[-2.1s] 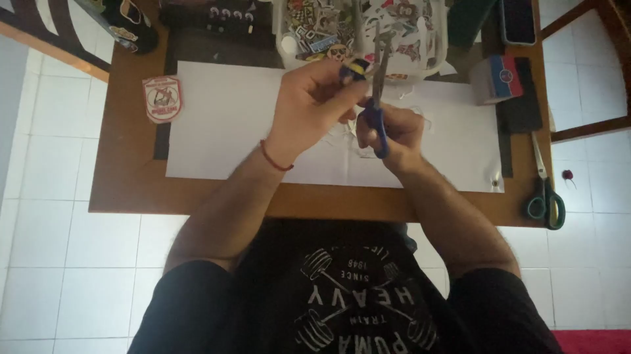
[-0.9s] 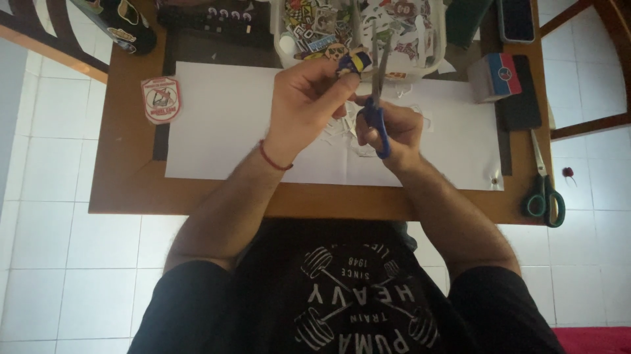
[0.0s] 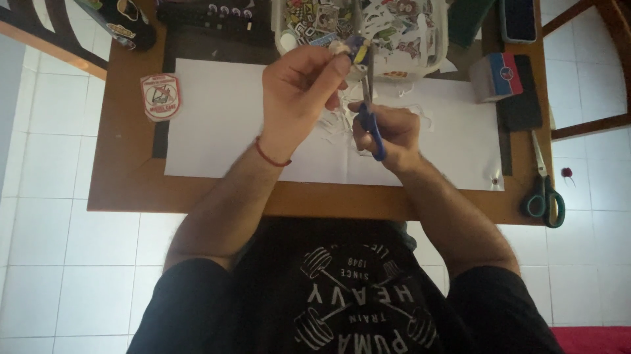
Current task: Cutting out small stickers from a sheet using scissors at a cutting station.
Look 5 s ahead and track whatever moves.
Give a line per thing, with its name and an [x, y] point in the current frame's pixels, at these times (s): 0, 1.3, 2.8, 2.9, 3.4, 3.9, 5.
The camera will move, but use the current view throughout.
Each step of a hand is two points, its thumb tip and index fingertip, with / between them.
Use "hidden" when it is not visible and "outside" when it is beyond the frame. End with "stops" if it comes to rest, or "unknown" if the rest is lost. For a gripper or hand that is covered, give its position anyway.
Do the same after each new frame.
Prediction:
blue and yellow footballer sticker: [357, 51] [370, 50] [369, 54] [370, 53] [381, 57] [377, 59] [378, 62]
left hand: [343, 64]/[343, 74] [356, 75]/[355, 82] [358, 81]/[356, 86] [358, 81]/[357, 83] [358, 81]/[361, 83] [356, 83]/[360, 86] [356, 81]/[357, 81]

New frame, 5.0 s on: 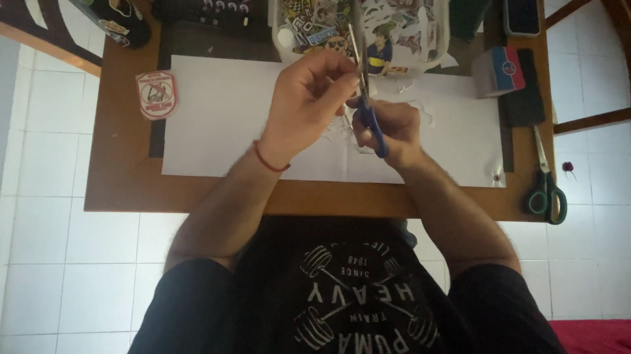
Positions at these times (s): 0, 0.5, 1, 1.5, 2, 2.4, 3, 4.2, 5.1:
blue and yellow footballer sticker: [378, 57] [377, 65] [370, 72] [367, 72] [372, 69] [368, 58] stops
left hand: [355, 77]/[356, 77] [353, 82]/[355, 87] [345, 84]/[345, 92] [347, 83]/[345, 92] [349, 81]/[350, 88] [349, 82]/[353, 87] [350, 83]/[352, 88] [352, 73]/[350, 78] [356, 76]/[352, 80]

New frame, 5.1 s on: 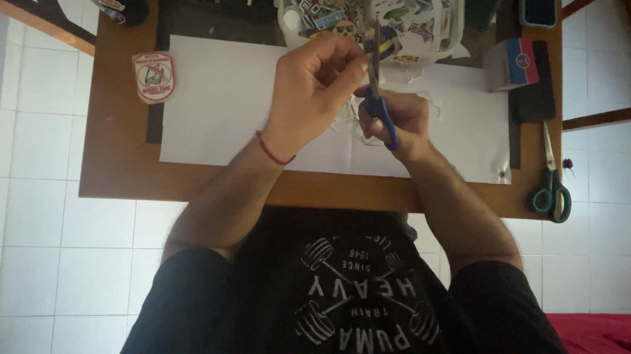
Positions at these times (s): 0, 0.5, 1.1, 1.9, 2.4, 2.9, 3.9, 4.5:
blue-handled scissors: [375, 89] [373, 87] [372, 88] [374, 84] [372, 87] [372, 85] [377, 87] [387, 83]
left hand: [368, 62]/[364, 67] [365, 61]/[363, 65] [364, 61]/[362, 67] [366, 66]/[366, 70] [371, 59]/[364, 52] [357, 62]/[356, 62] [367, 52]/[363, 59] [373, 61]/[368, 69]

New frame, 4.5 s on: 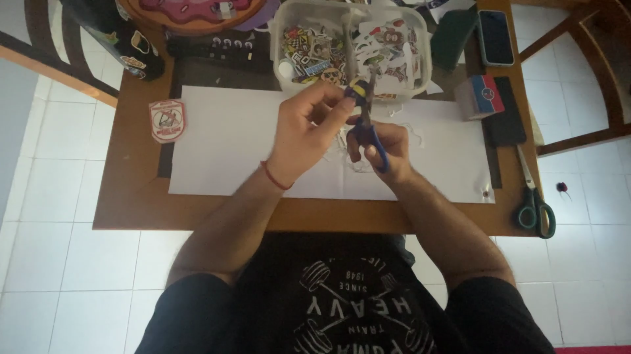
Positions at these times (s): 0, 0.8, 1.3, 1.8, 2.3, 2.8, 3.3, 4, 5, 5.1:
blue and yellow footballer sticker: [359, 92] [358, 95] [357, 96] [352, 97] [357, 109] [355, 110] [356, 108] [348, 92] stops
left hand: [351, 100]/[349, 106] [357, 103]/[353, 112] [357, 104]/[355, 113] [351, 97]/[348, 99] [348, 99]/[349, 109] [345, 98]/[348, 108] [345, 97]/[349, 106] [341, 95]/[340, 91] [340, 95]/[339, 97] [341, 96]/[340, 99]
right hand: [364, 150]/[348, 137] [362, 145]/[358, 151] [358, 143]/[355, 152] [354, 147]/[349, 149] [361, 152]/[357, 156] [362, 150]/[351, 149] [359, 146]/[353, 152] [353, 147]/[345, 141] [357, 153]/[341, 128] [357, 153]/[342, 126]

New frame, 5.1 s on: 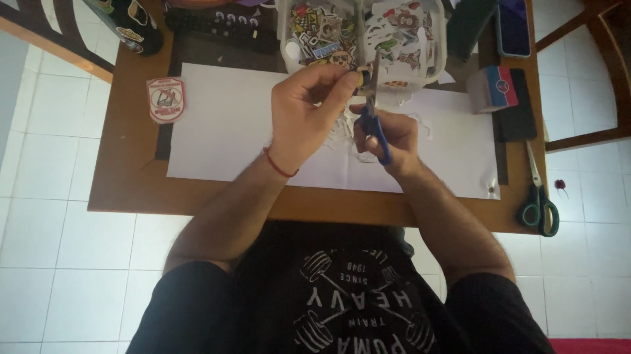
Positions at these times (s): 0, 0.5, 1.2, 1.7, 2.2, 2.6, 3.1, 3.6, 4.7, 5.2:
blue and yellow footballer sticker: [362, 80] [360, 81] [364, 86] [366, 87] [366, 87] [369, 91] [369, 90] [373, 96] [377, 97] [370, 93]
left hand: [356, 80]/[354, 84] [353, 79]/[353, 86] [357, 81]/[358, 88] [359, 84]/[361, 88] [358, 83]/[360, 87] [362, 87]/[363, 91] [361, 86]/[362, 93] [365, 91]/[364, 103] [370, 97]/[370, 106] [360, 88]/[362, 96]
right hand: [367, 141]/[352, 113] [367, 141]/[351, 113] [369, 140]/[352, 112] [369, 141]/[353, 112] [368, 140]/[353, 112] [374, 143]/[355, 127] [372, 141]/[360, 138] [373, 141]/[357, 133] [374, 141]/[362, 140] [373, 140]/[361, 139]

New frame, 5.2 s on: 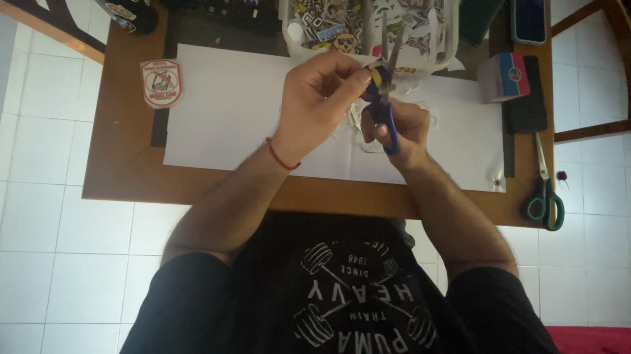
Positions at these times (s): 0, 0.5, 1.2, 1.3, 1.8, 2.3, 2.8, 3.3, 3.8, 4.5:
blue-handled scissors: [384, 94] [376, 97] [370, 99] [372, 100] [377, 100] [376, 97] [375, 99] [380, 99] [381, 97] [384, 91]
blue and yellow footballer sticker: [378, 80] [360, 73] [354, 70] [357, 74] [364, 77] [362, 76] [362, 76] [367, 78] [370, 79] [374, 80]
left hand: [367, 74]/[368, 83] [353, 62]/[355, 69] [352, 58]/[353, 64] [357, 63]/[356, 62] [361, 67]/[365, 69] [360, 66]/[360, 68] [359, 67]/[357, 65] [362, 71]/[363, 71] [362, 70]/[363, 76] [365, 72]/[362, 84]
right hand: [378, 130]/[366, 129] [371, 134]/[356, 108] [368, 138]/[352, 110] [368, 138]/[352, 112] [373, 136]/[357, 106] [372, 135]/[356, 106] [371, 138]/[355, 107] [374, 135]/[356, 107] [376, 133]/[357, 103] [373, 128]/[361, 101]

